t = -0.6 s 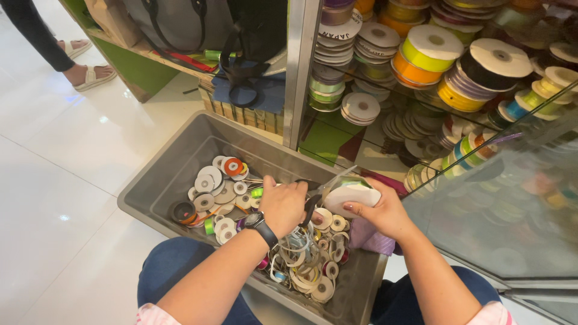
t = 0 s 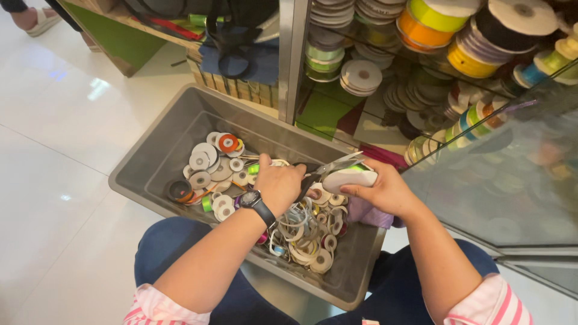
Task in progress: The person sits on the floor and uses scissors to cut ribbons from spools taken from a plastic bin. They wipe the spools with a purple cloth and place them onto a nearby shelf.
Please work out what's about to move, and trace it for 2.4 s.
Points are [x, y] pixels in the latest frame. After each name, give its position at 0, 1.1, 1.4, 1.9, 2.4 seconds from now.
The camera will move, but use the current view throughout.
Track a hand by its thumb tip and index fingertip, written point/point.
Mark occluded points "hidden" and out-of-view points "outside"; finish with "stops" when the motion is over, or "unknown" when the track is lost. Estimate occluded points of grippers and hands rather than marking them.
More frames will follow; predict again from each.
black-handled scissors: [318, 172] [320, 172] [320, 173] [323, 178] [321, 159]
left hand: [298, 188]/[300, 184] [302, 185]/[301, 179] [301, 183]/[300, 180] [300, 188]/[303, 185] [320, 188]/[311, 182]

